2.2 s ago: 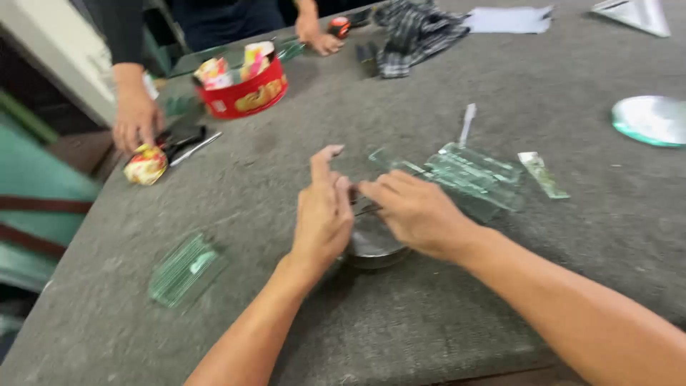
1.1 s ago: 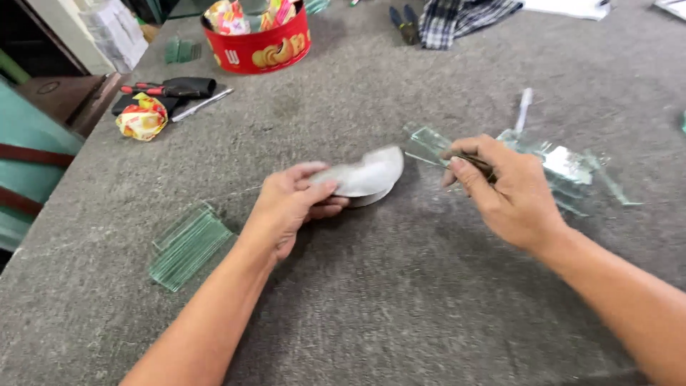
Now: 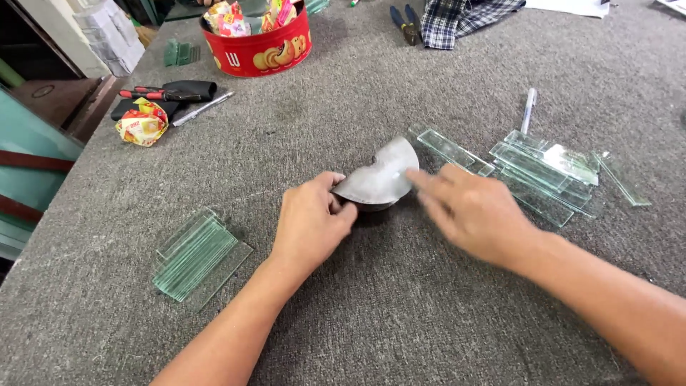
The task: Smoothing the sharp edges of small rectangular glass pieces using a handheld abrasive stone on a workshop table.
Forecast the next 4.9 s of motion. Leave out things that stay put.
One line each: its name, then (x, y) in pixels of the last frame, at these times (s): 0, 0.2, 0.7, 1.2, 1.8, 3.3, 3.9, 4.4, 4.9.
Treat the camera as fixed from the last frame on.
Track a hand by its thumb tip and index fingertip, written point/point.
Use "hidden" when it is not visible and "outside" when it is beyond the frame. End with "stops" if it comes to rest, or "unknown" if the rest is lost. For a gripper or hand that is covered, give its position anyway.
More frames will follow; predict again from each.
half-round grey abrasive stone: (382, 177) (383, 178) (391, 180) (395, 185) (394, 183) (378, 191) (390, 187) (383, 185) (396, 183)
small rectangular glass strip: (408, 179) (406, 176) (414, 188) (411, 175) (416, 186) (394, 209) (411, 206) (423, 176) (401, 204)
left hand: (350, 208)/(345, 184) (342, 203)/(348, 188) (346, 205)/(357, 193) (351, 205)/(367, 191) (353, 205)/(363, 180) (367, 207)/(377, 188) (346, 213)/(357, 191) (343, 206)/(353, 185) (350, 208)/(358, 191)
right hand: (423, 195)/(411, 181) (421, 188)/(411, 177) (416, 197)/(418, 203) (421, 193)/(410, 168) (419, 204)/(428, 202) (442, 180)/(432, 161) (417, 216)/(399, 199) (424, 184)/(412, 169) (410, 219)/(394, 202)

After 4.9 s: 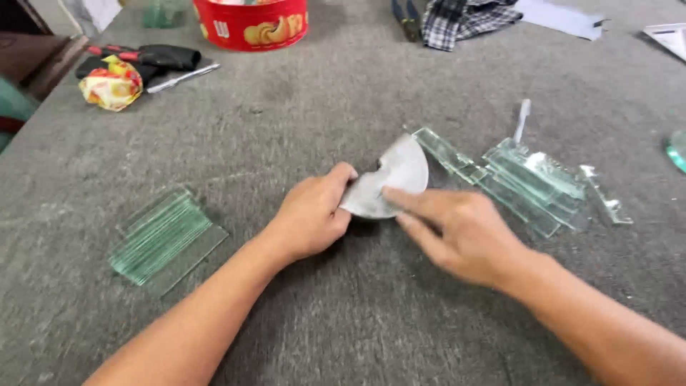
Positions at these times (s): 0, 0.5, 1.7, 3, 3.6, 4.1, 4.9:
half-round grey abrasive stone: (390, 182) (375, 169) (369, 186) (348, 186) (380, 190) (400, 198) hidden
small rectangular glass strip: (394, 204) (407, 164) (395, 200) (413, 183) (465, 180) (460, 193) hidden
left hand: (340, 203)/(350, 186) (332, 191)/(340, 170) (323, 218)/(346, 180) (306, 215)/(325, 179) (334, 217)/(353, 186) (362, 211)/(375, 199) unknown
right hand: (402, 220)/(387, 202) (414, 215)/(403, 203) (405, 220)/(388, 192) (411, 187)/(399, 169) (454, 184)/(441, 164) (470, 185)/(444, 175) (383, 224)/(375, 201)

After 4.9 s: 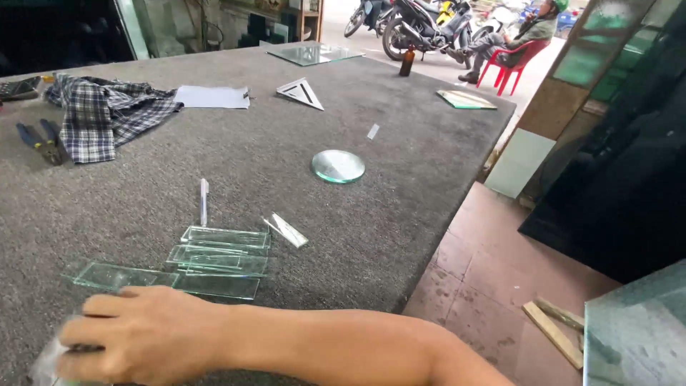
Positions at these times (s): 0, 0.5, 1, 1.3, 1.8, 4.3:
small rectangular glass strip: hidden hidden hidden (59, 380) outside hidden
right hand: outside/(59, 378) (81, 378)/(75, 373) outside (84, 377)/(88, 383) outside (70, 355)/(77, 361)

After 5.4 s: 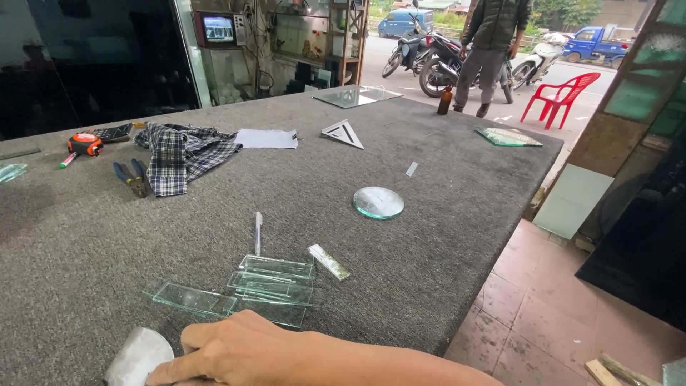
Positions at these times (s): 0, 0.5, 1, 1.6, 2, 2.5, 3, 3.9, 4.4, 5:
half-round grey abrasive stone: hidden hidden outside outside outside outside outside (141, 367) (137, 362) (147, 379)
small rectangular glass strip: hidden hidden (180, 359) (161, 363) (153, 369) (189, 331) (211, 337) outside outside outside
right hand: outside/(150, 383) outside/(152, 377) outside outside outside (186, 346)/(180, 328) (211, 346)/(201, 339) (191, 354)/(138, 380) outside outside

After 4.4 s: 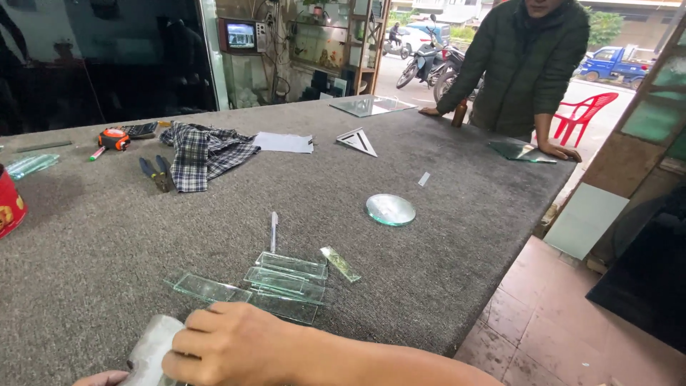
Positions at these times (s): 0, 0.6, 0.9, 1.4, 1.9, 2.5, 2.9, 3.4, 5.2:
half-round grey abrasive stone: (153, 348) (163, 365) (162, 379) (152, 382) (145, 385) (148, 373) (158, 375) (163, 374) hidden
small rectangular glass strip: (174, 380) outside outside (178, 377) (173, 370) outside outside (222, 292) (198, 351)
left hand: outside/(153, 361) outside/(141, 373) outside/(146, 367) outside/(137, 380) outside/(133, 385) outside/(137, 377) outside/(147, 369) outside/(141, 377) unknown
right hand: (172, 364)/(173, 372) (182, 376)/(174, 383) (181, 384)/(176, 377) (191, 361)/(163, 374) (180, 361)/(158, 380) (178, 384)/outside (185, 356)/(166, 367) (220, 290)/(216, 292) (203, 376)/(192, 369)

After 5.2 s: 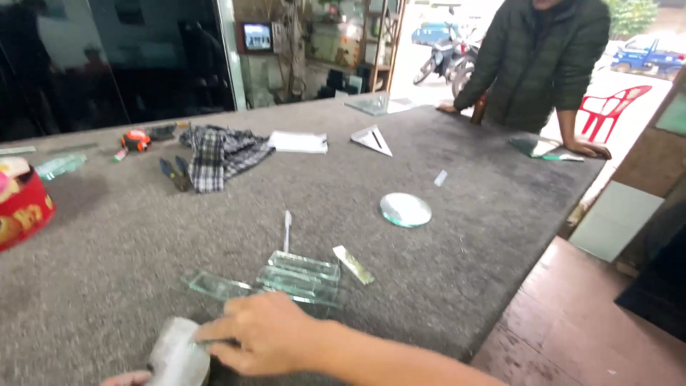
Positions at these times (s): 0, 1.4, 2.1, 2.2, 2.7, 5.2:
small rectangular glass strip: (208, 344) (263, 322) (237, 312) (224, 342) (194, 371) hidden
right hand: (213, 369)/(202, 362) (244, 314)/(239, 305) (236, 323)/(230, 324) (236, 325)/(206, 345) (203, 352)/(183, 362) (191, 384)/(176, 380)

